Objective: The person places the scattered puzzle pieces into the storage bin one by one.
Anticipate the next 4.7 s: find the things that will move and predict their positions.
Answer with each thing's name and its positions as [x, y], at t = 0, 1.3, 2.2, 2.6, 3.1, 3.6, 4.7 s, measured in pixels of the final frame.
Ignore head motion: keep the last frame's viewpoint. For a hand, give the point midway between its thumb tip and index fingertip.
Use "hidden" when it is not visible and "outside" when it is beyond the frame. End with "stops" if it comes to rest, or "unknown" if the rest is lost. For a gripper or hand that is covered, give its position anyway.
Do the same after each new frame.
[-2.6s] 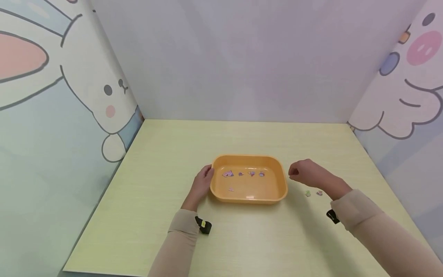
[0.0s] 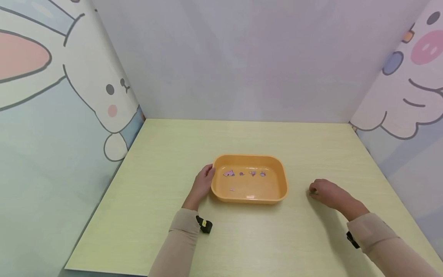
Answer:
small green puzzle piece: [309, 192] [308, 189] [304, 182] [300, 180] [294, 177] [288, 175] [272, 174]
right hand: [314, 199] [313, 195] [308, 188] [304, 185] [298, 181] [292, 180] [276, 178]

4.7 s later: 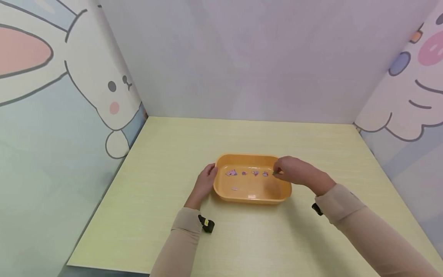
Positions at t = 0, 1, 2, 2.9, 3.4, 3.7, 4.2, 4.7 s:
small green puzzle piece: [273, 175] [257, 175] hidden hidden [244, 188] stops
right hand: [278, 179] [261, 179] [251, 185] [245, 189] [246, 188] [249, 187] [258, 184] [270, 180]

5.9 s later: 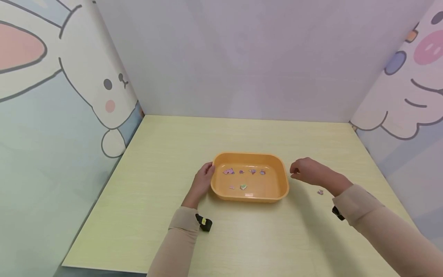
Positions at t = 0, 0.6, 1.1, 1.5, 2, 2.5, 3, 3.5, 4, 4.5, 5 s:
small pink-purple puzzle piece: [320, 192] [320, 192] [319, 192] [319, 192] [319, 192] [319, 192] [318, 191] [312, 188] [308, 183] [301, 180] [292, 178]
right hand: [294, 179] [311, 186] [322, 193] [325, 195] [324, 196] [324, 196] [323, 195] [318, 192] [313, 188] [305, 184] [296, 182]

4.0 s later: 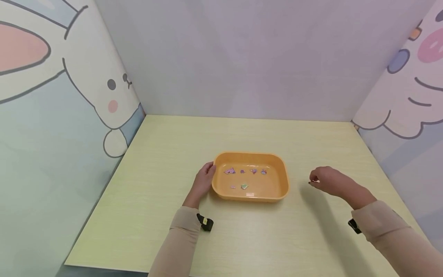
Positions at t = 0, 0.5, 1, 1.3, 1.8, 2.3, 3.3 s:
small pink-purple puzzle piece: [310, 182] [303, 180] [294, 178] [287, 177] [276, 179] [265, 181] hidden
right hand: [314, 187] [307, 184] [298, 182] [290, 182] [280, 183] [269, 185] [258, 185]

